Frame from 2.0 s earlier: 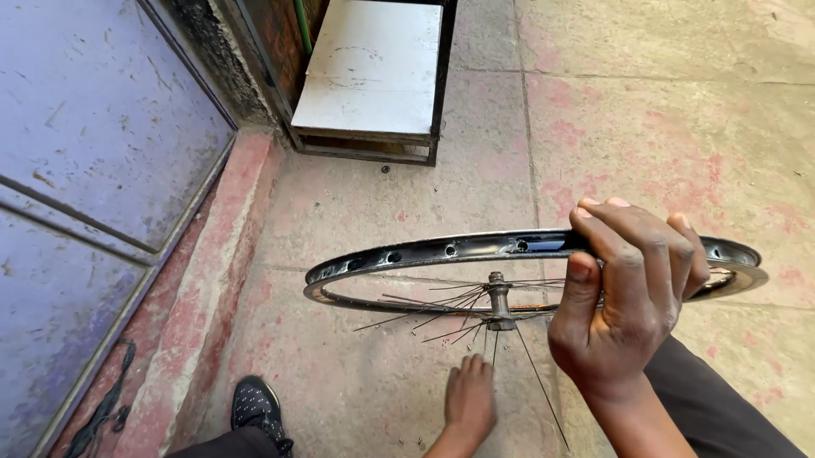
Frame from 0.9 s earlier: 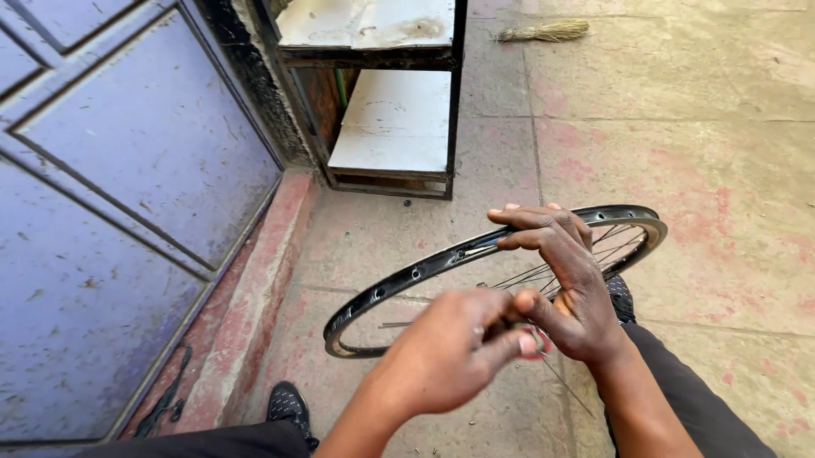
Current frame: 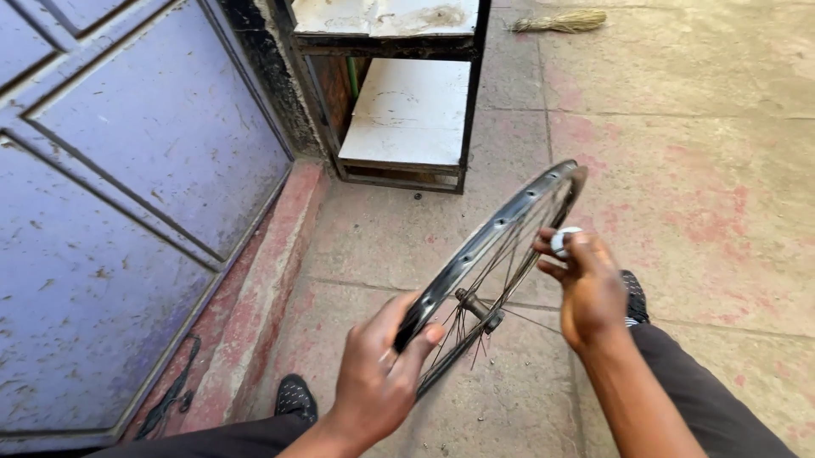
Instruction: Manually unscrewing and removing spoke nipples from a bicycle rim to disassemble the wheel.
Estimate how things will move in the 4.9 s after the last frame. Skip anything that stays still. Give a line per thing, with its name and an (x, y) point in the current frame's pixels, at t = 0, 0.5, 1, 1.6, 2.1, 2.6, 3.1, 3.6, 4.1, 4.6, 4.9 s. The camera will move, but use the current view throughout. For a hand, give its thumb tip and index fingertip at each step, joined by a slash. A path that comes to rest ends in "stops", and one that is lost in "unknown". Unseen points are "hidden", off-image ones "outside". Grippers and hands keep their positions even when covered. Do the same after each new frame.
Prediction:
black spoked bicycle wheel: (481, 290) (466, 312) (458, 314) (464, 313) (461, 313) (466, 313) (467, 312) (467, 313) (466, 313) (469, 314) (474, 314)
round silver spoke wrench: (564, 242) (462, 291) (468, 300) (464, 309) (469, 314) (468, 314) (473, 311) (459, 309) (448, 305) (452, 306) (457, 310)
left hand: (438, 323)/(436, 305) (425, 310)/(418, 291) (408, 325)/(430, 292) (415, 335)/(438, 289) (412, 334)/(430, 297) (417, 336)/(435, 296) (417, 337)/(432, 303) (420, 332)/(442, 294) (423, 331)/(441, 285) (430, 319)/(444, 275) (442, 318)/(449, 288)
right hand: (578, 235)/(560, 239) (465, 290)/(450, 303) (473, 291)/(460, 279) (451, 331)/(460, 289) (476, 307)/(469, 332) (457, 337)/(453, 295) (462, 335)/(474, 294) (464, 316)/(451, 292) (446, 325)/(453, 294) (455, 315)/(440, 302) (462, 296)/(463, 298)

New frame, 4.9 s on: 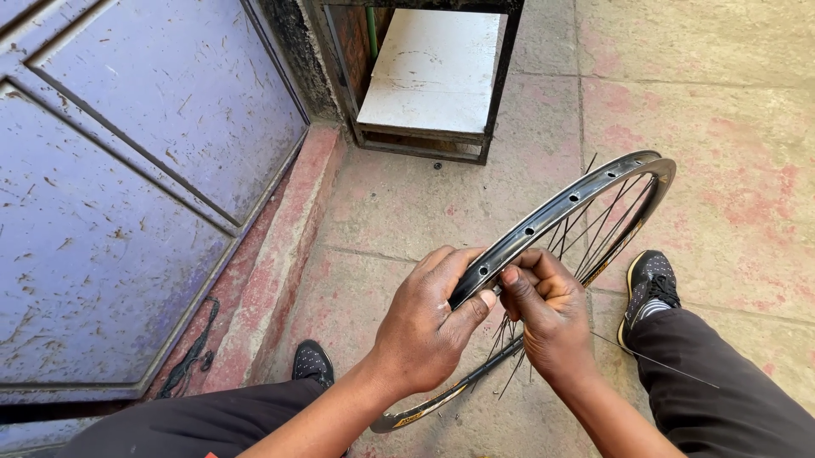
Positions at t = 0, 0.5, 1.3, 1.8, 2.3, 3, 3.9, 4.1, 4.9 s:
round silver spoke wrench: (498, 286) (498, 272) (510, 283) (514, 279) stops
left hand: (488, 294)/(494, 262) (493, 284)/(488, 255) (510, 292)/(506, 256) (513, 292)/(512, 257) (518, 293)/(516, 251) (519, 294)/(519, 252) (522, 296)/(519, 248) (521, 292)/(517, 244) (516, 288)/(499, 254)
right hand: (504, 271)/(504, 273) (499, 283)/(489, 273) (499, 298)/(510, 268) (516, 266)/(523, 278) (511, 297)/(518, 268) (535, 286)/(506, 292) (523, 270)/(534, 271) (530, 286)/(516, 278) (519, 290)/(509, 278)

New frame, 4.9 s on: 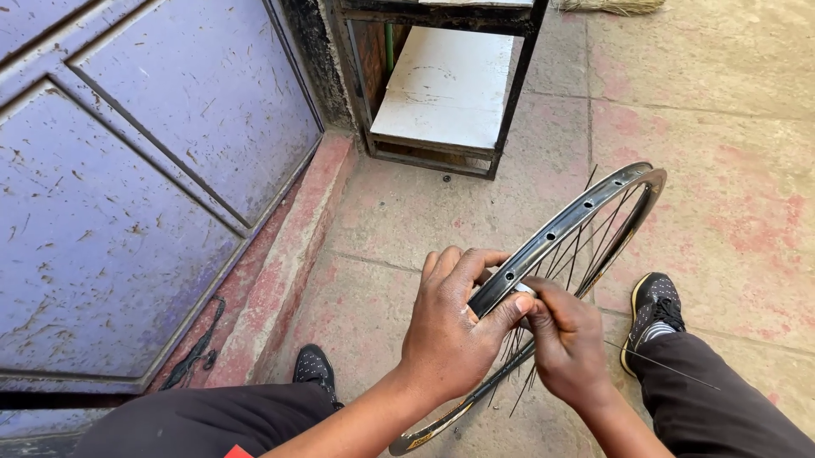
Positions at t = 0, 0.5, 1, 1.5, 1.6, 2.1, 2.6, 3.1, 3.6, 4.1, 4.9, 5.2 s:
round silver spoke wrench: (525, 290) (528, 291) (513, 288) (513, 281) (515, 286) (509, 287) (525, 298) (522, 291) (525, 292) (526, 289) (528, 286) (529, 295)
right hand: (527, 301)/(518, 289) (533, 282)/(540, 284) (518, 312)/(510, 281) (507, 313)/(519, 273) (507, 308)/(520, 276) (504, 308)/(511, 277) (535, 288)/(531, 310) (516, 309)/(517, 287) (541, 290)/(521, 287) (529, 301)/(520, 287) (524, 295)/(512, 296) (540, 288)/(540, 308)

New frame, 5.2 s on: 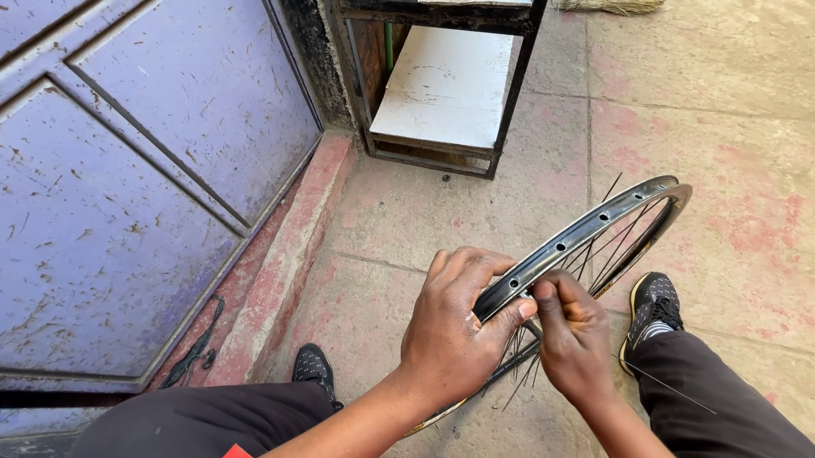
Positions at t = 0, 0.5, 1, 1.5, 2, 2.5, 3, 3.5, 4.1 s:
black spoked bicycle wheel: (542, 305) (536, 304) (541, 303) (540, 306) (545, 307) (537, 305) (535, 306) (526, 306) (524, 305)
left hand: (529, 302)/(517, 271) (532, 298)/(518, 271) (523, 302)/(516, 272) (527, 307)/(518, 276) (527, 307)/(523, 276) (519, 311)/(515, 274) (505, 310)/(519, 269) (497, 310)/(509, 269) (497, 309)/(511, 269)
right hand: (539, 287)/(539, 306) (526, 294)/(514, 301) (521, 311)/(526, 303) (529, 286)/(529, 302) (542, 285)/(519, 302) (530, 290)/(514, 284) (527, 285)/(532, 283) (529, 292)/(517, 299) (518, 311)/(514, 275)

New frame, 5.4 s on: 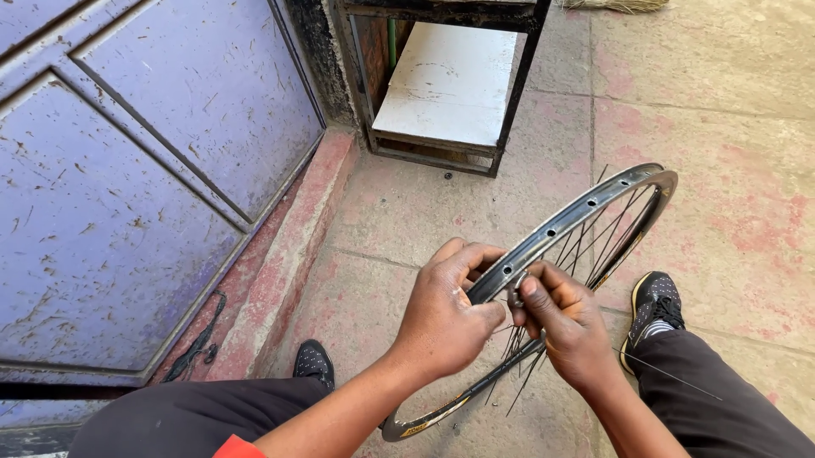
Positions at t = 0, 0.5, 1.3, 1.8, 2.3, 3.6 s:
black spoked bicycle wheel: (528, 302) (512, 287) (533, 302) (528, 308) (524, 309) (520, 311)
round silver spoke wrench: (516, 294) (484, 323) (546, 265) (523, 276) (514, 279) (511, 287)
left hand: (496, 307)/(513, 264) (467, 274)/(486, 245) (480, 312)/(507, 275) (512, 295)/(516, 255) (505, 290)/(515, 254) (499, 294)/(496, 267)
right hand: (524, 281)/(519, 297) (491, 315)/(489, 333) (553, 261)/(548, 250) (531, 268)/(523, 269) (517, 269)/(511, 280) (520, 288)/(493, 293)

